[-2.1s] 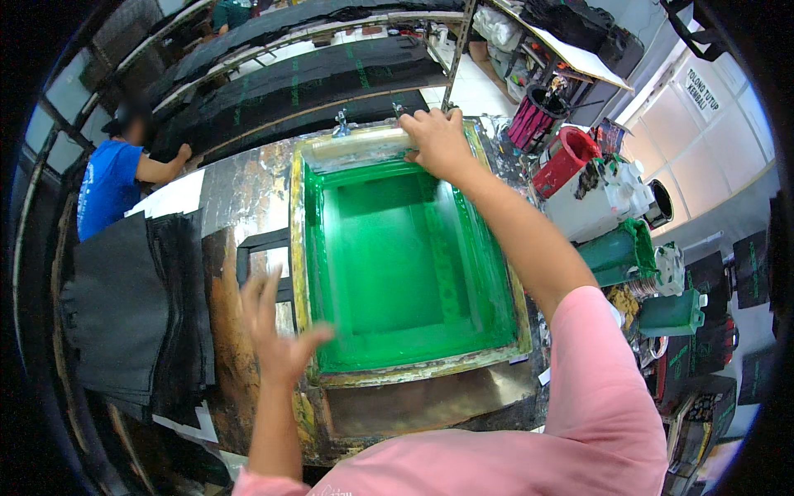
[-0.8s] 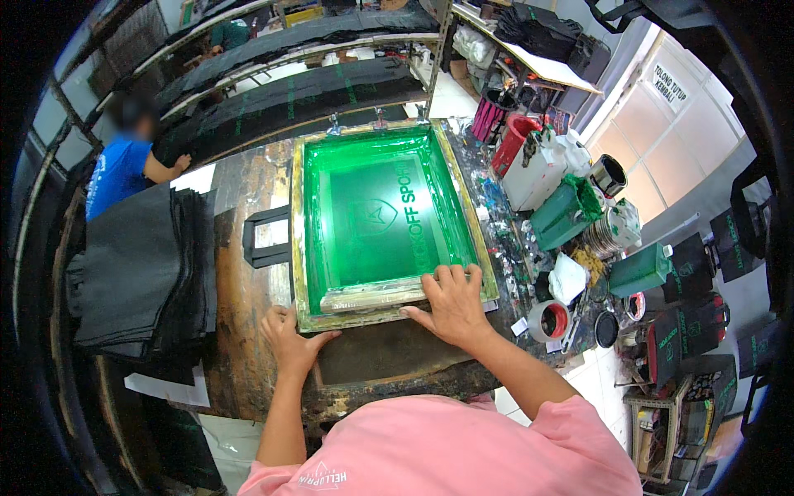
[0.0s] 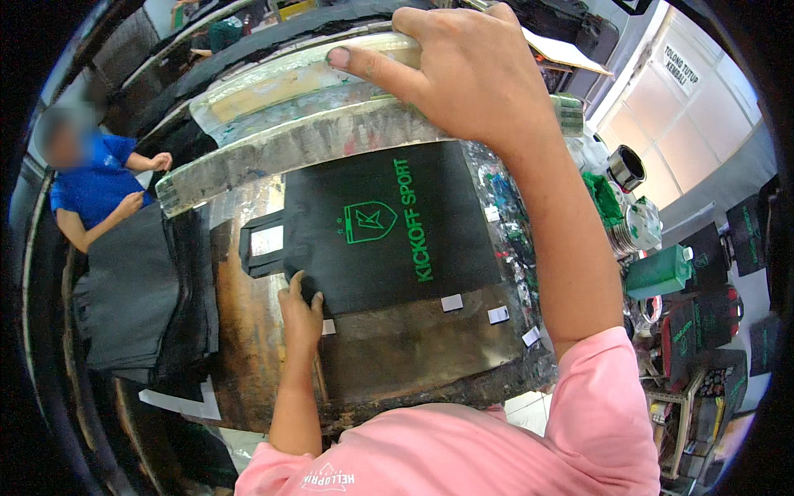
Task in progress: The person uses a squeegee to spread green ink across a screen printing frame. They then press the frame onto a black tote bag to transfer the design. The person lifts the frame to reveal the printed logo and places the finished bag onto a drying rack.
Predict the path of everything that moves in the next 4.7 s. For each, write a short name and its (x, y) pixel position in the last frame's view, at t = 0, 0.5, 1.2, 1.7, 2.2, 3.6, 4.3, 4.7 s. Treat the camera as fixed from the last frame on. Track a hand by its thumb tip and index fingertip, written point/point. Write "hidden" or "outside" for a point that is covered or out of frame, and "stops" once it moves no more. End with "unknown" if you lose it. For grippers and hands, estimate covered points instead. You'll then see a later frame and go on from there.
wooden squeegee: (347, 74) (326, 69) (335, 70) (329, 81) (326, 55) (348, 156) (384, 269) (359, 142)
screen printing frame with green ink: (360, 130) (349, 128) (355, 118) (342, 128) (347, 113) (343, 219) (382, 227) (384, 230)
black tote bag: (385, 229) (222, 238) (124, 171) (124, 171) (124, 171) hidden hidden hidden
black tote bag: (134, 291) (134, 291) (129, 282) (126, 276) (221, 270) (264, 245) stops
left hand: (316, 294)/(297, 272) (113, 255)/(115, 232) (125, 331)/(96, 324) (123, 322)/(129, 328) (296, 308)/(289, 297) (270, 282)/(223, 235) (351, 353)/(295, 315) (347, 359)/(287, 315)
right hand: (341, 69)/(416, 48) (355, 52)/(423, 46) (365, 50)/(429, 44) (366, 60)/(429, 51) (353, 44)/(408, 20) (383, 165)/(445, 130) (422, 269)/(418, 242) (391, 151)/(380, 123)

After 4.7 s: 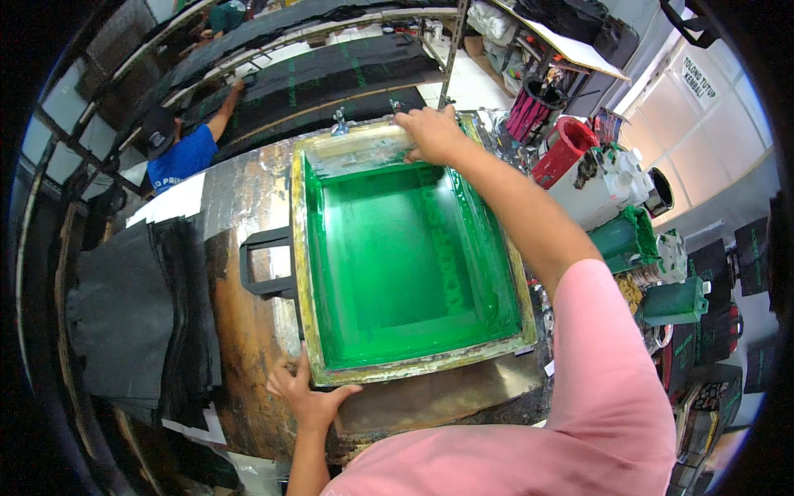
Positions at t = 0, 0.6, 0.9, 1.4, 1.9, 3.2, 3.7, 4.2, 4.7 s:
wooden squeegee: (376, 145) (382, 191) (408, 315) (416, 339) (397, 150) (359, 41) (353, 37) (351, 35) (355, 67)
screen printing frame with green ink: (403, 248) (404, 252) (404, 252) (405, 238) (408, 182) (388, 99) (373, 96) (391, 107) (387, 111)
black tote bag: (124, 316) (124, 316) (124, 316) (124, 316) (124, 316) (124, 316) (135, 318) (381, 232) (409, 247)
left hand: (361, 388)/(296, 342) (366, 204)/(331, 199) (397, 336)/(356, 326) (360, 374)/(304, 336) (313, 289)/(254, 261) (148, 374)/(125, 350) (155, 354)/(153, 336) (452, 324)/(441, 269) (474, 361)/(465, 296)
right hand: (412, 156)/(401, 124) (425, 190)/(415, 172) (457, 319)/(452, 298) (450, 342)/(448, 325) (407, 164)/(481, 100) (450, 23)/(506, 14) (422, 15)/(492, 13) (381, 18)/(472, 36) (386, 24)/(468, 41)

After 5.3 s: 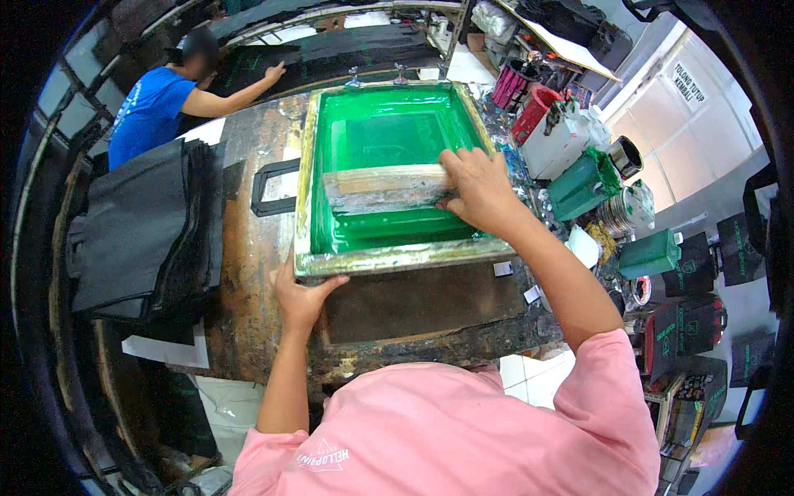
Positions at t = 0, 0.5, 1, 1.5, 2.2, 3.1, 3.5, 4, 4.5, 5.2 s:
wooden squeegee: (407, 186) (396, 177) (379, 96) (384, 118) (404, 227) (397, 32) (396, 12) (396, 17) (410, 3) (394, 12)
screen printing frame with green ink: (399, 167) (396, 178) (400, 173) (400, 173) (400, 173) (395, 94) (393, 70) (395, 70) (408, 55) (386, 61)
black tote bag: (275, 188) (275, 188) (275, 188) (275, 188) (275, 188) (275, 188) (395, 177) (220, 158) (163, 145) (163, 145)
black tote bag: (130, 229) (130, 229) (130, 229) (130, 229) (130, 229) (130, 229) (130, 229) (130, 229) (130, 229) (288, 192)
left hand: (344, 277)/(303, 242) (352, 300)/(302, 257) (349, 296)/(293, 242) (375, 123)/(346, 119) (395, 246)/(364, 227) (330, 212)/(275, 182) (339, 212)/(309, 204) (114, 166)/(114, 164) (152, 284)/(140, 272) (385, 228)/(366, 208)
right hand: (447, 203)/(444, 164) (431, 189)/(429, 159) (410, 108)/(403, 80) (412, 128)/(410, 106) (440, 235)/(441, 218) (424, 27)/(480, 34) (423, 3)/(476, 12) (430, 11)/(476, 15) (459, 0)/outside (420, 8)/(463, 5)

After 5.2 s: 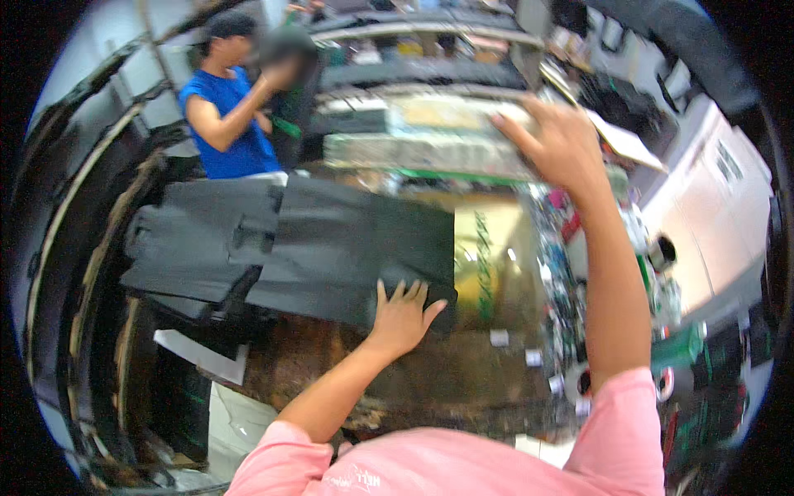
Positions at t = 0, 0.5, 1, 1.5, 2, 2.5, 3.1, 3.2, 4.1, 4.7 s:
wooden squeegee: (471, 118) (482, 122) (469, 105) (462, 277) (449, 249) (448, 185) (446, 264) (447, 292) (473, 219) (468, 112)
screen printing frame with green ink: (459, 157) (481, 164) (456, 152) (460, 250) (456, 268) (455, 262) (455, 262) (455, 262) (462, 235) (470, 151)
black tote bag: (354, 254) (453, 268) (345, 243) (345, 243) (345, 243) (345, 243) (345, 243) (345, 243) (345, 243) (448, 256)
left hand: (435, 305)/(422, 285) (517, 327)/(510, 298) (506, 337)/(473, 270) (397, 343)/(368, 305) (392, 370)/(355, 322) (414, 260)/(381, 208) (434, 271)/(408, 259) (434, 303)/(408, 289) (366, 274)/(322, 248) (361, 249)/(357, 227)
right hand: (493, 120)/(527, 114) (494, 106)/(530, 122) (491, 109)/(530, 102) (492, 300)/(501, 265) (476, 261)/(477, 237) (472, 199)/(470, 174) (477, 274)/(477, 257) (479, 302)/(479, 288) (478, 231)/(520, 213) (484, 93)/(522, 118)

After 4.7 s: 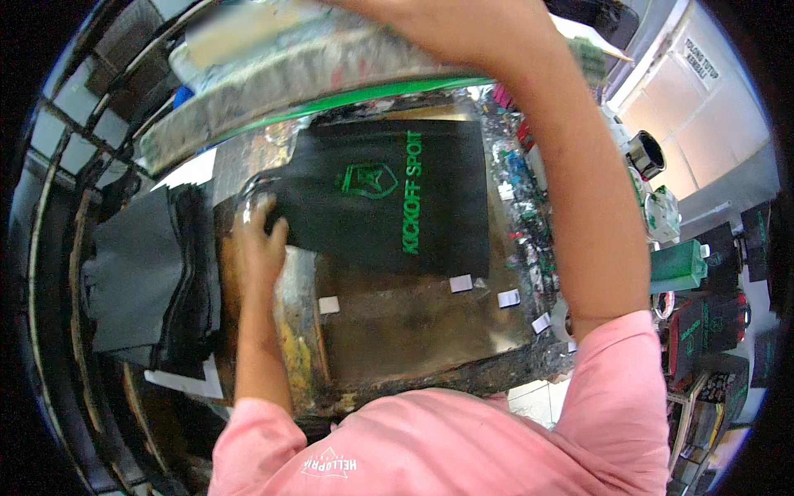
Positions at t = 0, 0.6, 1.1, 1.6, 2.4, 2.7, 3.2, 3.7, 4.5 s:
wooden squeegee: (304, 25) (326, 15) (329, 8) (330, 21) (330, 25) (230, 56) (308, 30) (372, 188) (377, 149)
screen printing frame with green ink: (354, 72) (330, 78) (347, 74) (340, 87) (379, 76) (336, 80) (337, 96) (364, 199) (391, 205)
black tote bag: (385, 196) (178, 235) (203, 231) (203, 231) (203, 231) hidden hidden hidden hidden
black tote bag: (134, 273) (134, 273) (134, 273) (145, 271) (393, 197) (395, 210) (393, 202) (267, 222) (267, 222)
left hand: (281, 222)/(270, 199) (92, 249)/(88, 226) (160, 325)/(149, 307) (163, 294)/(166, 288) (456, 248)/(465, 225) (472, 264)/(478, 235) (436, 315)/(416, 263) (305, 270)/(261, 234) (357, 343)/(313, 308)
right hand: outside/(405, 5) outside outside (352, 8)/outside outside/(401, 3) outside/(416, 6) (337, 2)/outside (416, 207)/(442, 159) (412, 156)/(402, 129)

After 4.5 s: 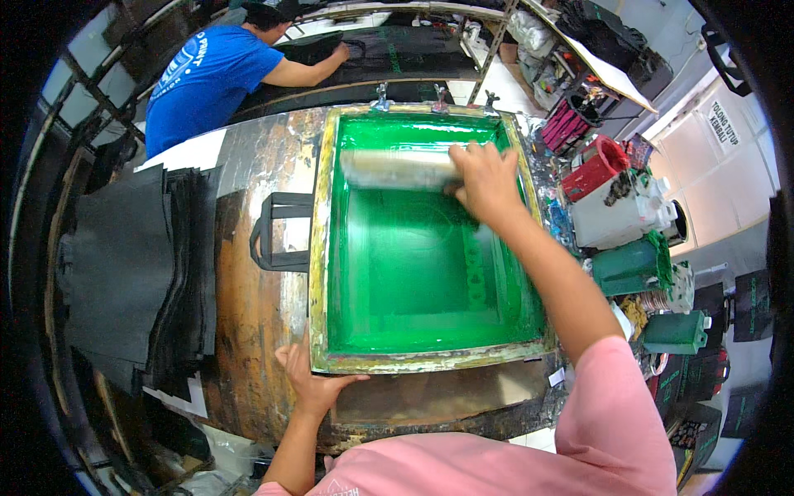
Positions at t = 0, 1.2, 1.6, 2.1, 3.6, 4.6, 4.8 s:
wooden squeegee: (419, 170) (424, 323) (428, 328) (445, 228) (465, 3) outside outside
screen printing frame with green ink: (426, 236) (433, 240) (429, 237) (432, 235) (443, 83) (460, 62) (448, 76)
black tote bag: (280, 232) (280, 232) (280, 232) (280, 232) (162, 265) (149, 99) (149, 99)
black tote bag: (118, 273) (118, 273) (118, 273) (118, 273) hidden (112, 254) (119, 245)
left hand: (367, 379)/(321, 336) (411, 344)/(374, 316) (367, 361)/(310, 314) (300, 306)/(199, 250) (68, 269)/(58, 249) (157, 304)/(141, 273) (158, 310)/(149, 290)
right hand: (456, 185)/(453, 154) (468, 321)/(468, 309) (444, 343)/(469, 315) (487, 272)/(555, 208) (548, 6)/(583, 21) outside/(584, 16) outside/(574, 20)

